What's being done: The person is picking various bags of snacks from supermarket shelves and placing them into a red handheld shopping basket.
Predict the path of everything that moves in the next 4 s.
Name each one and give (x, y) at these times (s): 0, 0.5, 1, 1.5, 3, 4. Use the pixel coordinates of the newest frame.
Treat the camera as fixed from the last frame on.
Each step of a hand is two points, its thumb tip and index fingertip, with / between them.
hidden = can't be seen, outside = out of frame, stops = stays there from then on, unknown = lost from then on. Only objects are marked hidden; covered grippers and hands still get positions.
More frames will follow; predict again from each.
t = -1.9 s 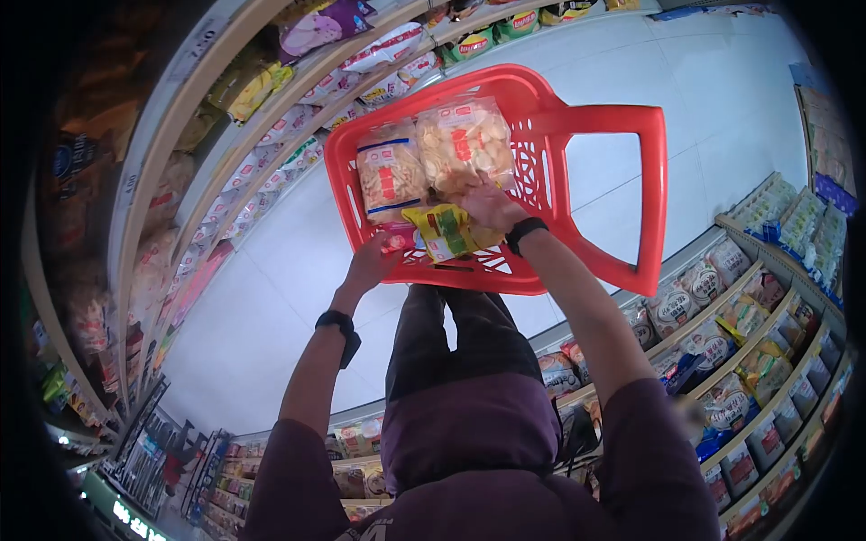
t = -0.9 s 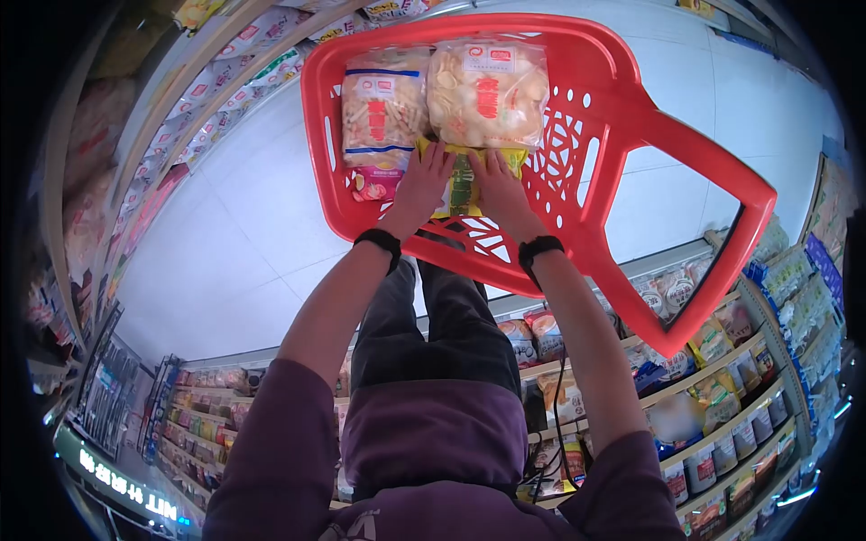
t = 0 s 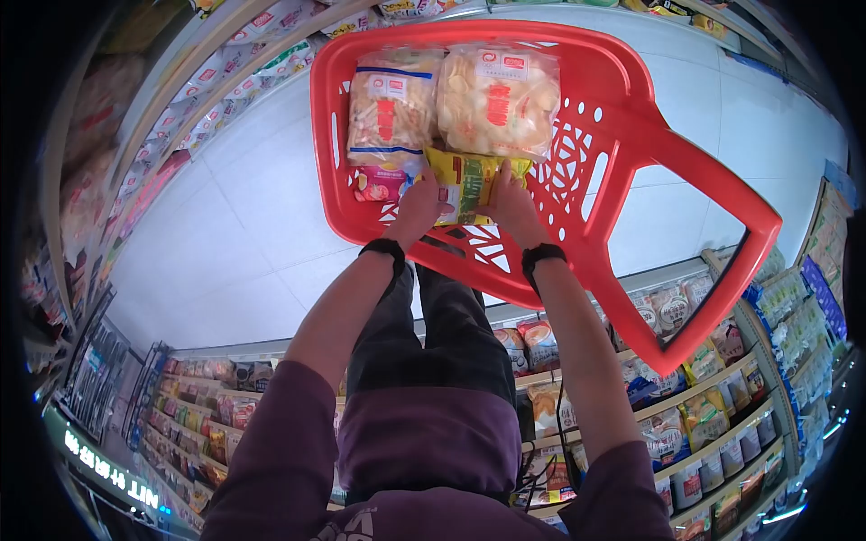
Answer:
red shopping basket: (484, 160) (484, 160) (484, 160) (484, 160) (470, 149) (490, 158)
left hand: (449, 205)/(433, 178) (391, 193)/(381, 188) (325, 316)/(321, 309) (339, 328)/(336, 322) (305, 358)/(307, 352) (369, 349)/(363, 340)
right hand: (479, 207)/(507, 165) (506, 233)/(512, 223) (497, 255)/(502, 226) (643, 306)/(675, 278) (637, 354)/(664, 353) (701, 322)/(704, 312)

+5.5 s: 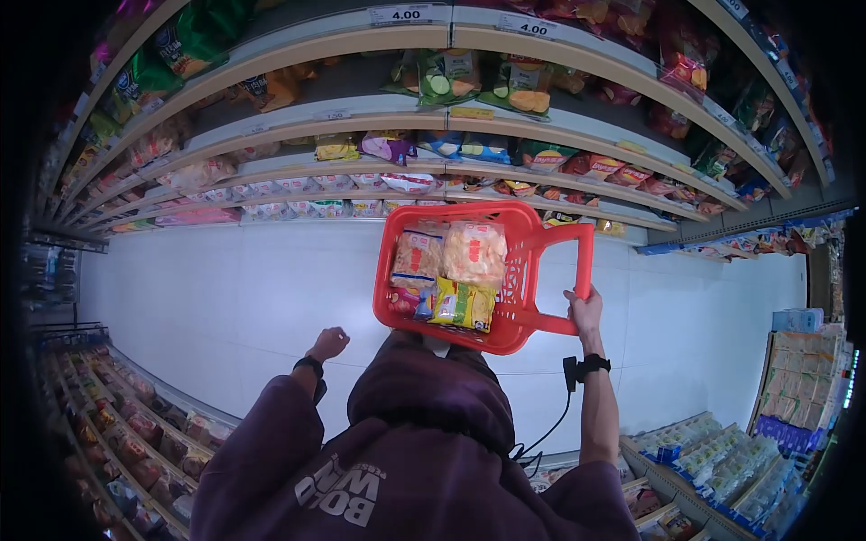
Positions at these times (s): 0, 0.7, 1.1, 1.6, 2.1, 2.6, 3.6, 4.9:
red shopping basket: (460, 277) (520, 285) (524, 288) (540, 293) stops
blue Lay's chip bag: (440, 142) (440, 142) (440, 142) hidden hidden hidden (440, 150) (438, 197)
left hand: (350, 337)/(345, 337) (420, 310)/(413, 309) (405, 298)/(398, 300) (351, 276)/(349, 278) (331, 313)/(331, 317) (395, 145)/(403, 158) (403, 148)/(405, 144) (428, 240)/(417, 196)
right hand: (569, 293)/(576, 290) (639, 308)/(643, 305) (648, 295)/(659, 293) (461, 154)/(472, 149) (473, 146)/(478, 148) (471, 131)/(479, 131) (433, 146)/(446, 146) (509, 101)/(495, 124)

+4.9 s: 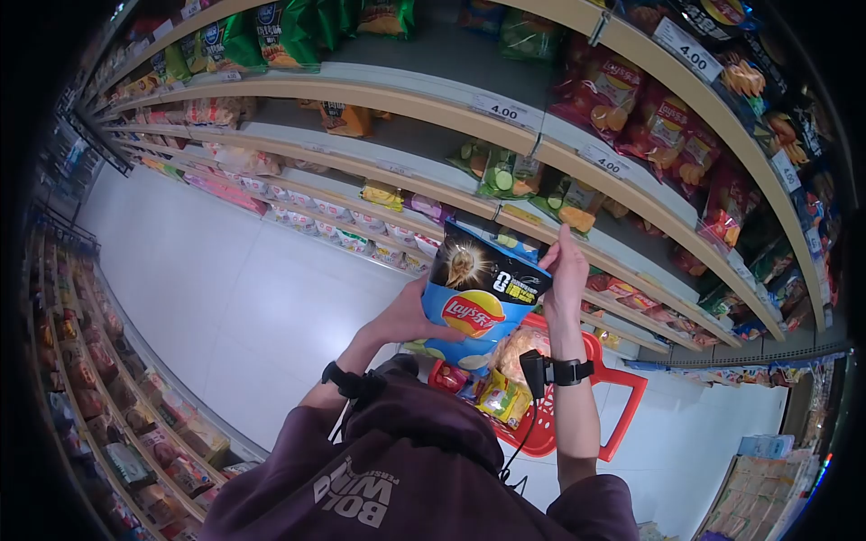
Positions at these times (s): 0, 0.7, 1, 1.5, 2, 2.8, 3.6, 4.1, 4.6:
blue Lay's chip bag: (478, 298) (513, 342) (529, 350) (523, 353) (564, 356) (536, 367) (540, 378) (547, 366) (559, 361)
left hand: (459, 335)/(459, 290) (508, 372)/(495, 331) (524, 374)/(506, 339) (525, 374)/(513, 342) (515, 368)/(509, 333) (524, 384)/(522, 353) (496, 310)/(511, 314) (532, 355)/(530, 344) (538, 406)/(536, 375)
right hand: (567, 231)/(548, 248) (535, 364)/(549, 327) (571, 363)/(566, 334) (588, 342)/(605, 320) (589, 366)/(573, 341) (535, 413)/(552, 361) (539, 413)/(551, 370) (546, 401)/(563, 359) (572, 392)/(585, 355)

